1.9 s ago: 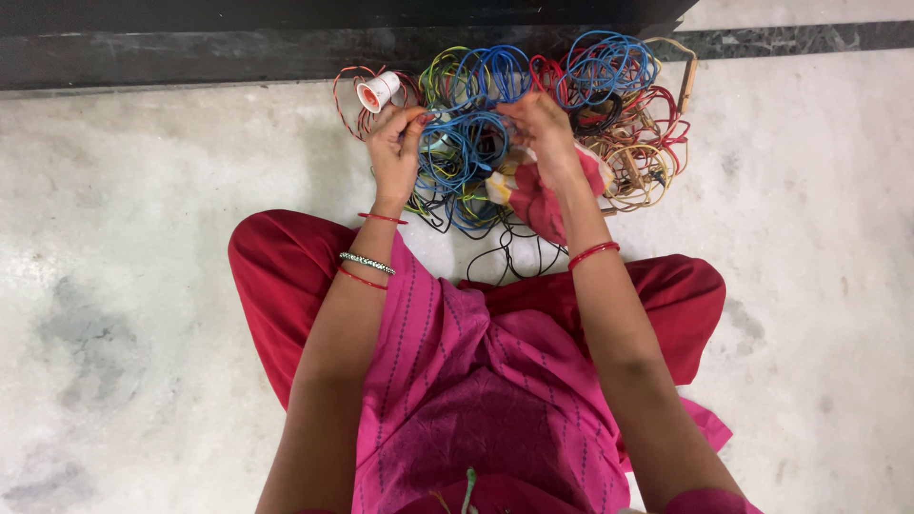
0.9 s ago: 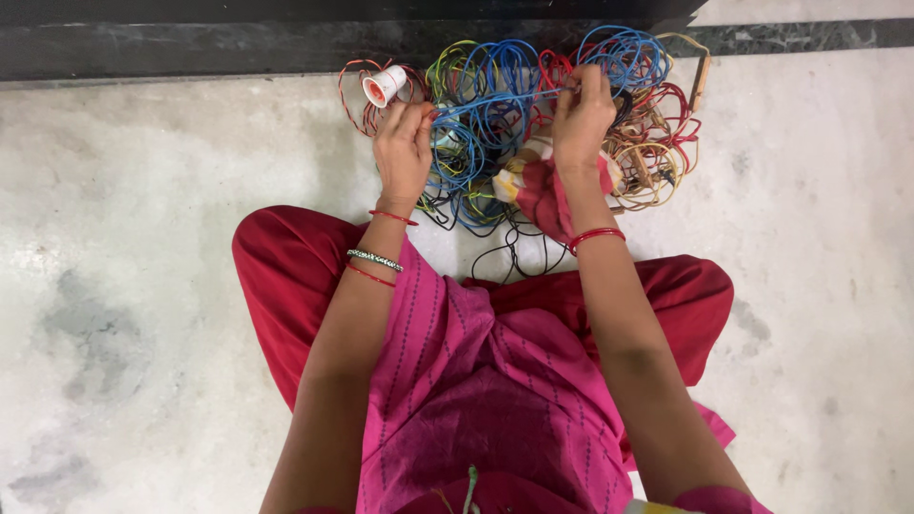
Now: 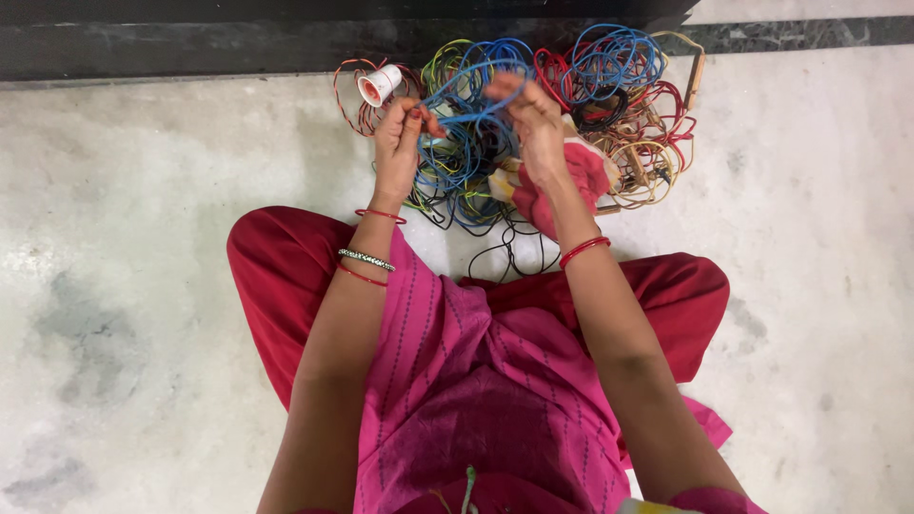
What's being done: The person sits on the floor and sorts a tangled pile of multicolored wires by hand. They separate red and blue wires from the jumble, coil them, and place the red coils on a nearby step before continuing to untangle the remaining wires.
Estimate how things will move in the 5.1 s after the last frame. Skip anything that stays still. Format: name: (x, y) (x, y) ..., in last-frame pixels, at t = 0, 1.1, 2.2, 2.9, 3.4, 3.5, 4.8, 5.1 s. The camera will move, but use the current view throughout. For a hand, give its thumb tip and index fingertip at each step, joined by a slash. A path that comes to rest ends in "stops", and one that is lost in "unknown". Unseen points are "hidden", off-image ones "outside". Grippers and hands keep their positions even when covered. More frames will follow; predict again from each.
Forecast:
light blue wire: (474, 94) (464, 90) (461, 113) (463, 117) (462, 119) (463, 119) (466, 133) (465, 129)
left hand: (415, 109)/(425, 117) (358, 98)/(365, 104) (421, 116)/(417, 102) (427, 119)/(424, 110) (415, 118)/(406, 107) (418, 117)/(406, 109) (447, 143)/(448, 131) (449, 138)/(450, 130)
right hand: (511, 103)/(506, 77) (555, 77)/(534, 86) (501, 126)/(488, 137) (527, 111)/(517, 124) (521, 115)/(515, 116) (518, 122)/(518, 109) (487, 113)/(491, 114) (481, 117)/(485, 118)

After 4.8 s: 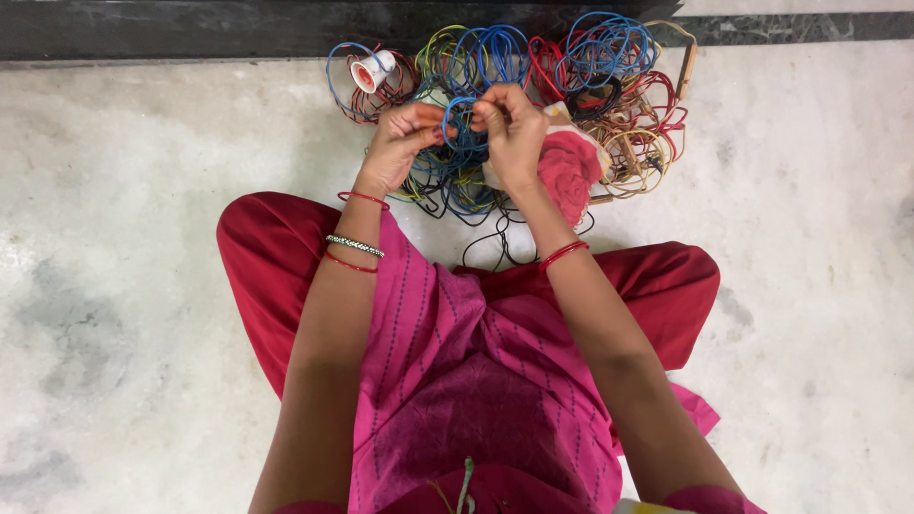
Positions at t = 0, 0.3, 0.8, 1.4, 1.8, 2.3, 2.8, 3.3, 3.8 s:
light blue wire: (460, 120) (458, 116) (455, 124) (455, 125) (444, 131) (456, 93) (451, 101) (442, 98) (446, 152)
pink and yellow floral cloth: (563, 167) (563, 167) (563, 167) (563, 167) (563, 167) (563, 167) (555, 154) (578, 150) (528, 92)
left hand: (440, 130)/(441, 118) (442, 125)/(443, 117) (443, 133)/(438, 105) (433, 102)/(430, 110) (435, 111)/(452, 107) (414, 92)/(409, 113) (395, 88)/(401, 102) (407, 61)/(405, 52) (489, 69)/(484, 32)
right hand: (482, 99)/(486, 100) (476, 103)/(480, 104) (476, 106)/(484, 109) (467, 109)/(479, 109) (464, 118)/(471, 99) (598, 38)/(607, 42) (508, 174)/(523, 147) (587, 142)/(596, 133) (498, 88)/(519, 53)

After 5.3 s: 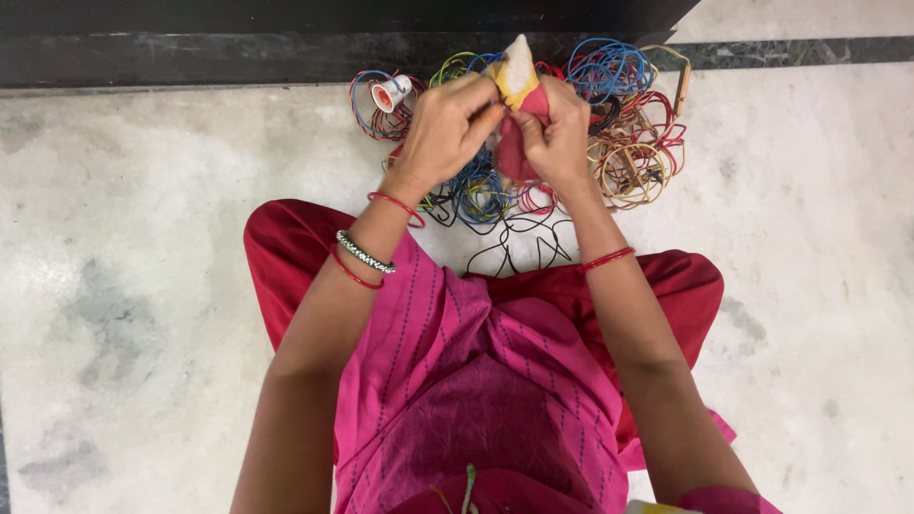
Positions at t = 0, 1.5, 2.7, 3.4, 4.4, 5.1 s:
light blue wire: (478, 157) (482, 151) (480, 60) (482, 58) (460, 46) (450, 36)
pink and yellow floral cloth: (520, 109) (519, 101) (518, 126) (521, 120) (514, 131) (531, 119)
left hand: (499, 107)/(490, 105) (492, 74)/(487, 68) (456, 18)/(455, 23) (453, 12)/(481, 23) (436, 1)/outside (493, 41)/(511, 37)
right hand: (514, 110)/(520, 95) (506, 84)/(509, 73) (511, 99)/(509, 90) (507, 98)/(506, 93) (507, 103)/(504, 100) (519, 93)/(517, 95)

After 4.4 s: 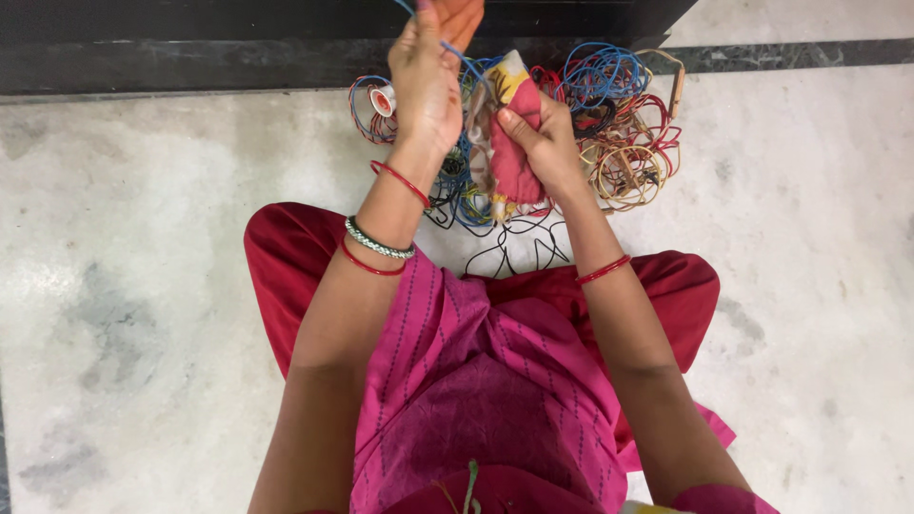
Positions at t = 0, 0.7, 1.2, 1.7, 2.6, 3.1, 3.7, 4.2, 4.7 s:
light blue wire: (457, 54) (448, 45) (440, 38) (438, 36) (436, 31) (436, 28) (442, 31) (457, 39) (459, 41)
pink and yellow floral cloth: (511, 136) (526, 125) (522, 128) (518, 128) (519, 133) (520, 133) (522, 133) (531, 132) (534, 133)
left hand: (434, 10)/(468, 4) (490, 49)/(507, 46) (471, 41)/(486, 32) (481, 47)/(495, 36) (472, 45)/(486, 32) (477, 41)/(488, 26) (471, 35)/(481, 19) (490, 60)/(501, 45) (494, 64)/(501, 49)
right hand: (504, 110)/(501, 106) (516, 99)/(513, 101) (514, 104)/(512, 104) (510, 105)/(509, 103) (511, 111)/(508, 110) (515, 111)/(514, 113) (520, 111)/(519, 107) stops

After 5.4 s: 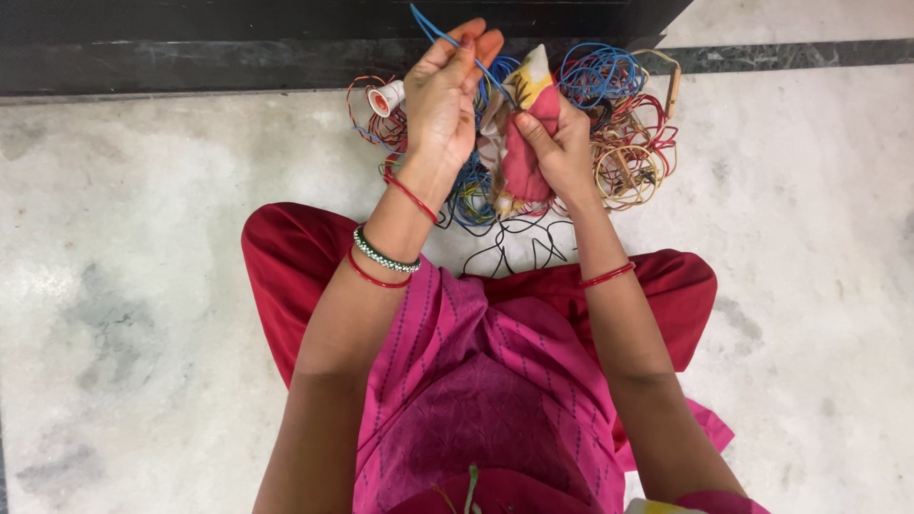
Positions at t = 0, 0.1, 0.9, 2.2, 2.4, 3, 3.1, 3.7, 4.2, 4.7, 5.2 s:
light blue wire: (446, 39) (445, 39) (438, 34) (432, 41) (432, 48) (437, 31) (444, 42) (442, 43) (453, 56) (469, 57) (460, 59)
pink and yellow floral cloth: (523, 134) (523, 134) (519, 135) (519, 136) (522, 133) (521, 126) (529, 117) (533, 119) (524, 166) (525, 167) (529, 157)
left hand: (466, 41)/(478, 27) (463, 39)/(475, 26) (457, 30)/(470, 18) (462, 41)/(473, 27) (488, 66)/(501, 52) (486, 50)/(498, 36) (499, 61)/(505, 40) (468, 43)/(470, 28) (472, 53)/(481, 38) (419, 32)/(421, 17) (440, 37)/(440, 26)
right hand: (519, 114)/(518, 105) (516, 114)/(516, 106) (514, 115)/(514, 110) (513, 117)/(512, 117) (511, 114)/(509, 106) (515, 110)/(514, 103) (524, 101)/(523, 94) (540, 114)/(554, 65) (491, 129)/(514, 118) (534, 103)/(526, 103) (552, 92)/(537, 107)

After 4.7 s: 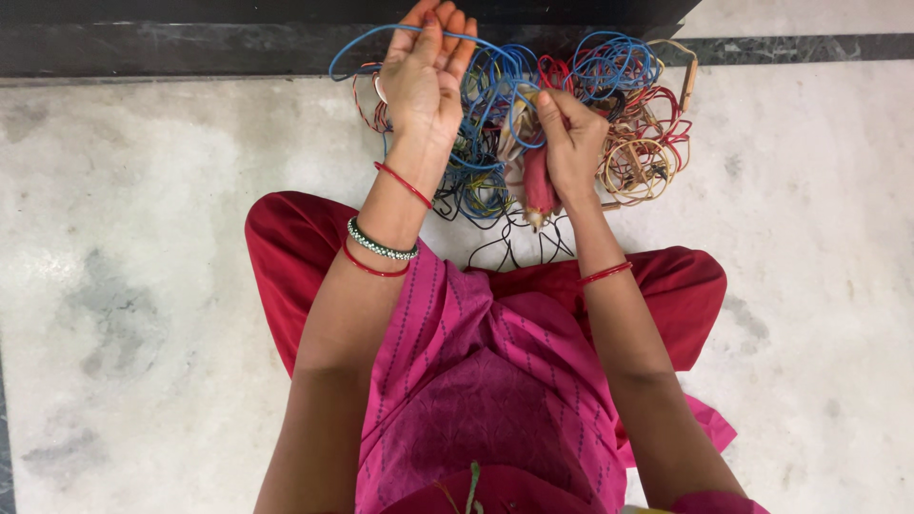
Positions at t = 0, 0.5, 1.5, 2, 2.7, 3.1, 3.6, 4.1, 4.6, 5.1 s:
light blue wire: (478, 46) (468, 48) (470, 40) (439, 36) (430, 25) (451, 119) (411, 31) (443, 42) (465, 42) (472, 41)
pink and yellow floral cloth: (533, 160) (537, 150) (549, 135) (534, 156) (545, 166) (562, 175) (587, 131) (524, 111) (524, 150) (533, 158)
left hand: (427, 18)/(429, 4) (449, 24)/(449, 13) (440, 13)/(428, 7) (466, 25)/(452, 32) (410, 4)/(398, 17) (444, 30)/(427, 44) (402, 30)/(390, 49) (478, 56)/(462, 73) (498, 48)/(490, 82) (484, 34)/(485, 47)
right hand: (544, 94)/(536, 94) (562, 84)/(547, 99) (568, 89)/(581, 82) (545, 96)/(539, 88) (535, 110)/(542, 109) (535, 135)/(549, 108) (597, 69)/(609, 70) (510, 105)/(536, 66) (501, 108)/(522, 90) (517, 115)/(531, 103)

